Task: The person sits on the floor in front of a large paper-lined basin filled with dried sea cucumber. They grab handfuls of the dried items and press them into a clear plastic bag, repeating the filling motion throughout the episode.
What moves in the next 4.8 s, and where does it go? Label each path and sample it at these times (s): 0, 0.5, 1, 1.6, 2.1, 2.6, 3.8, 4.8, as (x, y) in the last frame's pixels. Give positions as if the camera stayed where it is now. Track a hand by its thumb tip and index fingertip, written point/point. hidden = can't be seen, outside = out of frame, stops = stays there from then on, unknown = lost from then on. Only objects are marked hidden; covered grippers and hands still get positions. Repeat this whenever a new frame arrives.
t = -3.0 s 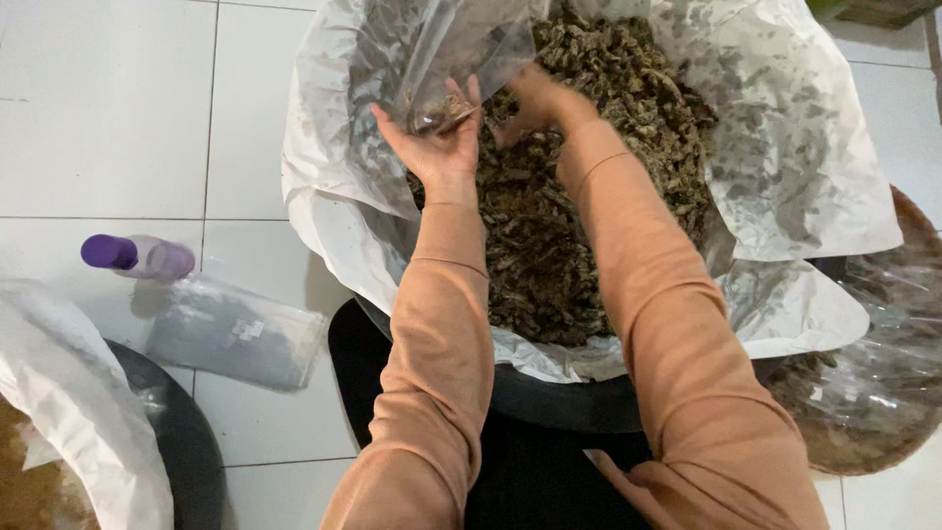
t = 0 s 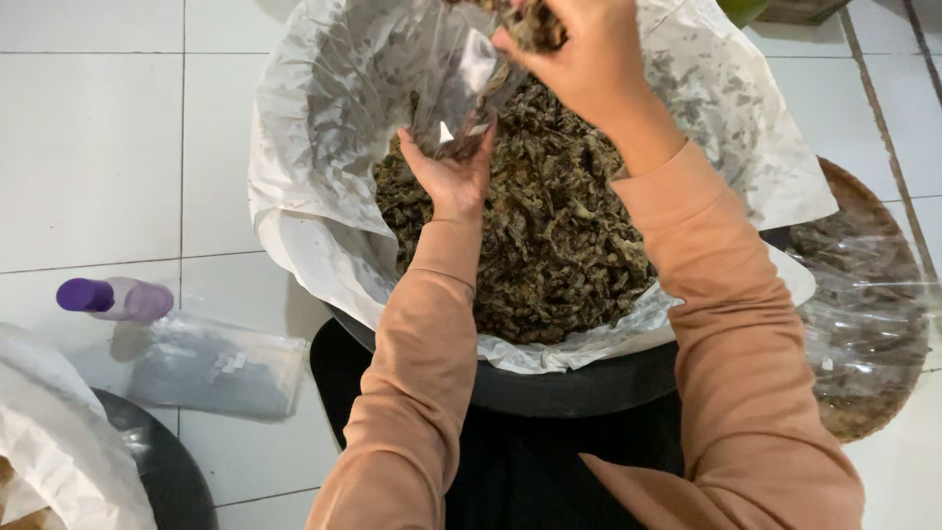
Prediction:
clear plastic bag: (464, 81) (472, 97) (476, 85) (501, 115) (450, 112) (475, 119) (492, 119) (448, 119)
handful of dried sea cucumber: (530, 24) (566, 31) (541, 44) (511, 111) (454, 122) (458, 122) (471, 125) (447, 124)
left hand: (398, 132)/(430, 107) (398, 130)/(429, 98) (400, 139)/(440, 121) (423, 124)/(446, 102) (369, 116)/(397, 99) (413, 117)/(445, 106) (462, 108)/(477, 99) (403, 113)/(421, 98)
right hand: (495, 61)/(527, 31) (535, 68)/(554, 37) (529, 52)/(544, 21) (571, 115)/(570, 103) (539, 151)/(543, 157) (542, 138)/(513, 128) (547, 158)/(506, 117) (562, 131)/(557, 110)

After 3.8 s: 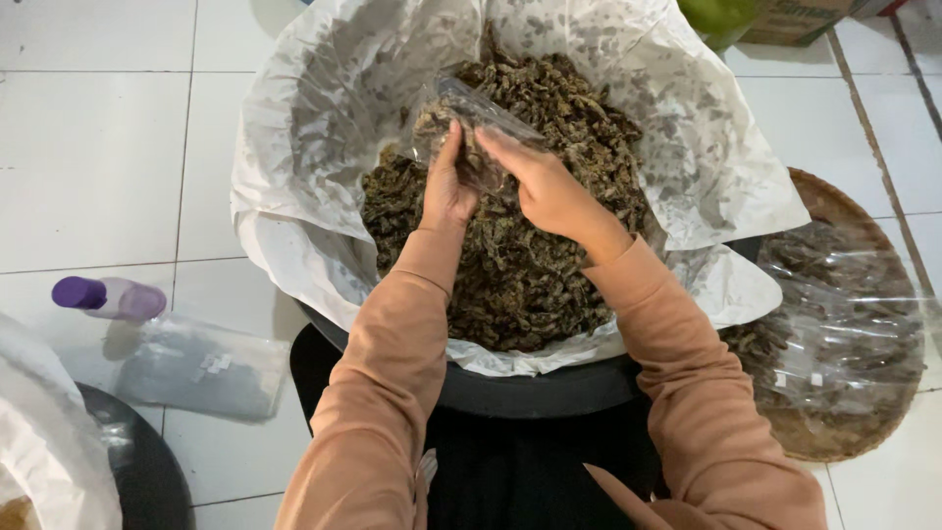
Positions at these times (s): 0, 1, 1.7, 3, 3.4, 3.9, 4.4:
clear plastic bag: (474, 132) (437, 134) (461, 134) (782, 261) (804, 259) hidden hidden
clear plastic bag: hidden hidden hidden hidden hidden (218, 345) (471, 111)
handful of dried sea cucumber: (459, 140) (437, 139) (458, 131) hidden hidden hidden hidden
left hand: (450, 123)/(465, 116) (394, 128)/(414, 115) (441, 132)/(458, 120) (216, 337)/(154, 327) (258, 372)/(227, 360) (197, 332)/(214, 339) (435, 75)/(449, 88)
right hand: (525, 170)/(484, 130) (544, 145)/(538, 125) (505, 151)/(515, 118) (775, 277)/(799, 253) (860, 256)/(868, 246) (685, 137)/(685, 127) (497, 181)/(492, 156)

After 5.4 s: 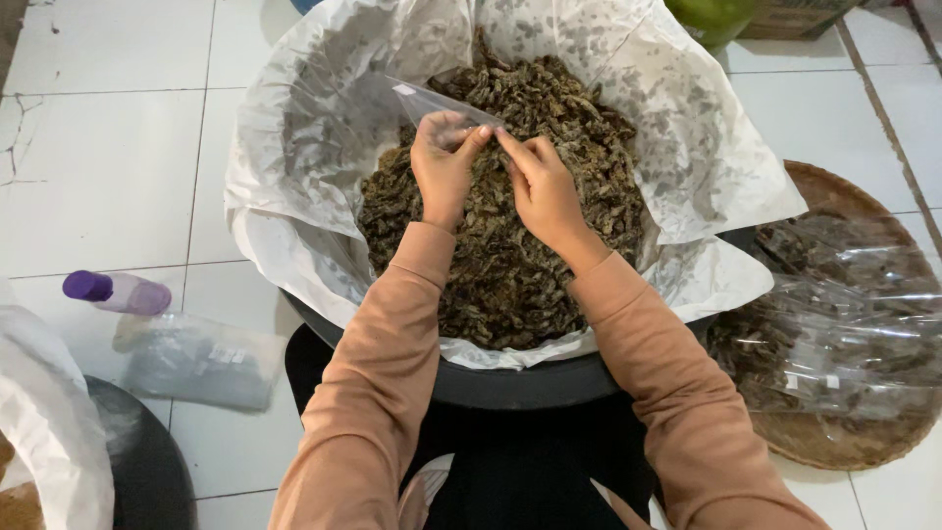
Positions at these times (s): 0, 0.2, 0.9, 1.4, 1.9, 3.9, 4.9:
clear plastic bag: (445, 110) (472, 107) (490, 118) (466, 156) (421, 131) (357, 115) (398, 122)
left hand: (488, 129)/(463, 117) (501, 149)/(477, 107) (502, 141)/(455, 89) (432, 118)/(399, 71) (327, 114)/(323, 98) (277, 134)/(329, 109) (314, 135)/(363, 121)
right hand: (512, 165)/(497, 130) (519, 162)/(512, 117) (506, 180)/(513, 118) (463, 214)/(457, 159) (463, 272)/(411, 206) (452, 95)/(453, 89) (470, 263)/(446, 243)

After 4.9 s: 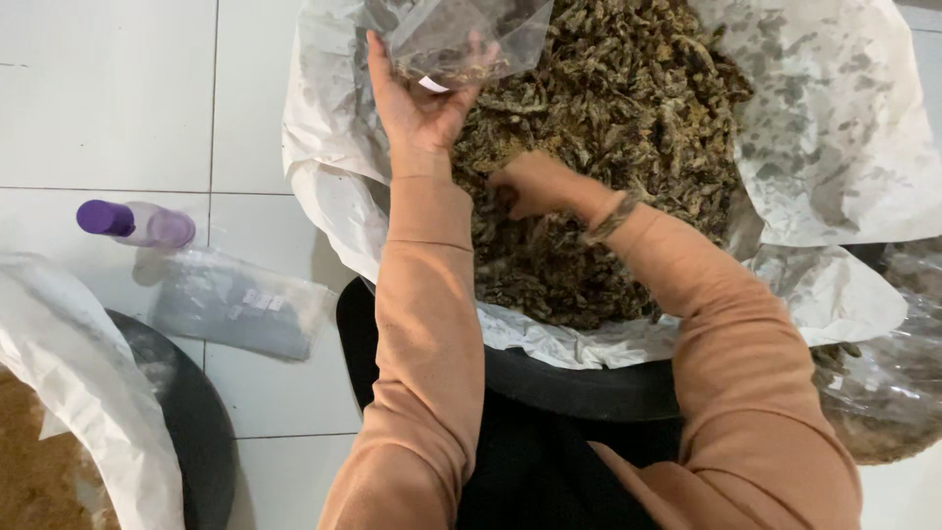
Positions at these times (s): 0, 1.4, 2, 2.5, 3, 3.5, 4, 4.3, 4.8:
clear plastic bag: (468, 37) (570, 59) (541, 40) (550, 44) (544, 22) (554, 44) (521, 31) (546, 35) (562, 32)
handful of dried sea cucumber: hidden hidden hidden outside outside (555, 46) (514, 40) (522, 39) hidden
left hand: (366, 43)/(423, 27) (480, 73)/(524, 59) (445, 63)/(474, 49) (454, 61)/(492, 47) (456, 60)/(502, 29) (460, 55)/(511, 38) (433, 42)/(467, 18) (447, 38)/(481, 13) (462, 42)/(516, 33)
right hand: (518, 214)/(494, 188) (644, 37)/(637, 19) (715, 8)/outside (669, 21)/(671, 9) outside (624, 40)/(587, 32) (625, 83)/(632, 54) (633, 66)/(644, 59) (536, 124)/(521, 110)

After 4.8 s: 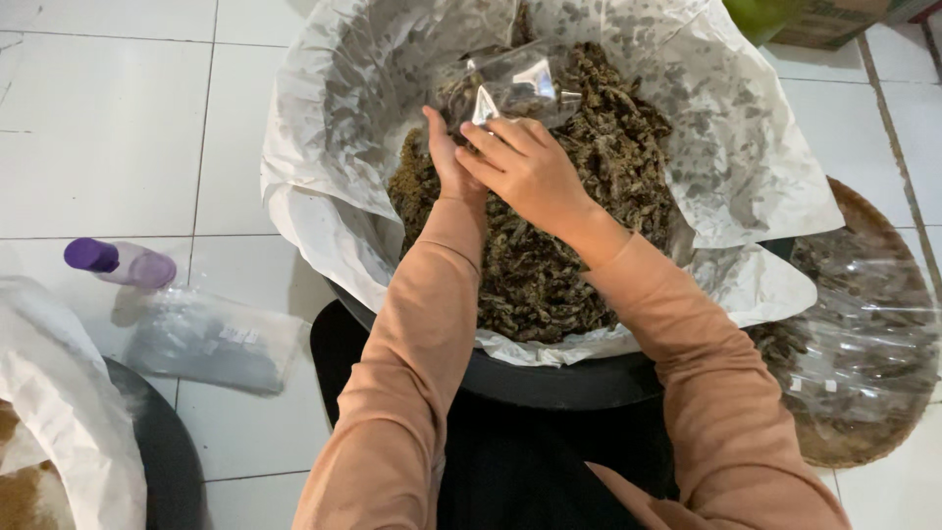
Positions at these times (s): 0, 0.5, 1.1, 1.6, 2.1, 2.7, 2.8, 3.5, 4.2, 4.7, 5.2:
clear plastic bag: (503, 88) (477, 85) (461, 96) (471, 92) (518, 117) (519, 117) (521, 115) (526, 125) (911, 232) (792, 259) hidden
handful of dried sea cucumber: hidden hidden hidden (539, 192) (620, 125) (596, 113) (585, 121) hidden hidden hidden hidden
left hand: (424, 103)/(470, 95) (412, 91)/(435, 82) (389, 96)/(404, 85) (399, 95)/(415, 86) (461, 100)/(483, 95) (458, 119)/(489, 119) (457, 119)/(487, 118) (477, 112)/(504, 114) (407, 182)/(386, 139) (230, 373)/(212, 355) (200, 292)/(189, 291)
right hand: (485, 159)/(471, 147) (546, 82)/(546, 59) (508, 219)/(483, 202) (555, 208)/(544, 194) (594, 148)/(593, 131) (583, 132)/(596, 95) (591, 127)/(602, 107) (560, 140)/(566, 124) (864, 282)/outside (765, 276)/(764, 257) (832, 190)/(837, 170)

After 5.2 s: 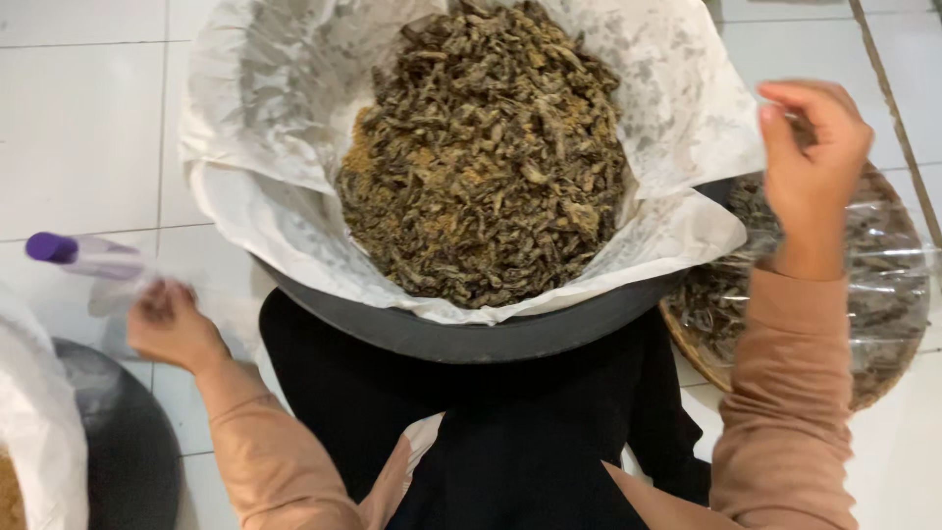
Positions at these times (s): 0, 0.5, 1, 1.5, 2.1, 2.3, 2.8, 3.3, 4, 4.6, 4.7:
clear plastic bag: (147, 283) (420, 51) (445, 77) (427, 56) (470, 75) (510, 77) (460, 112) (415, 96) (449, 92) (444, 112) (452, 115)
handful of dried sea cucumber: hidden hidden hidden hidden hidden hidden hidden hidden (554, 95) (454, 122) (445, 132)
left hand: (172, 283)/(161, 282) (423, 62)/(426, 54) (470, 104)/(468, 94) (468, 103)/(463, 97) (489, 92)/(462, 63) (515, 115)/(490, 68) (447, 89)/(424, 48) (312, 85)/(339, 98) (354, 87)/(389, 109) (365, 102)/(422, 95) (368, 103)/(428, 97)
right hand: (766, 121)/(767, 99) (470, 97)/(457, 72) (500, 95)/(488, 75) (490, 105)/(473, 78) (471, 126)/(453, 81) (482, 118)/(491, 56) (469, 157)/(448, 108) (530, 266)/(490, 227) (555, 109)/(560, 85) (502, 106)/(487, 71) (495, 97)/(492, 56)

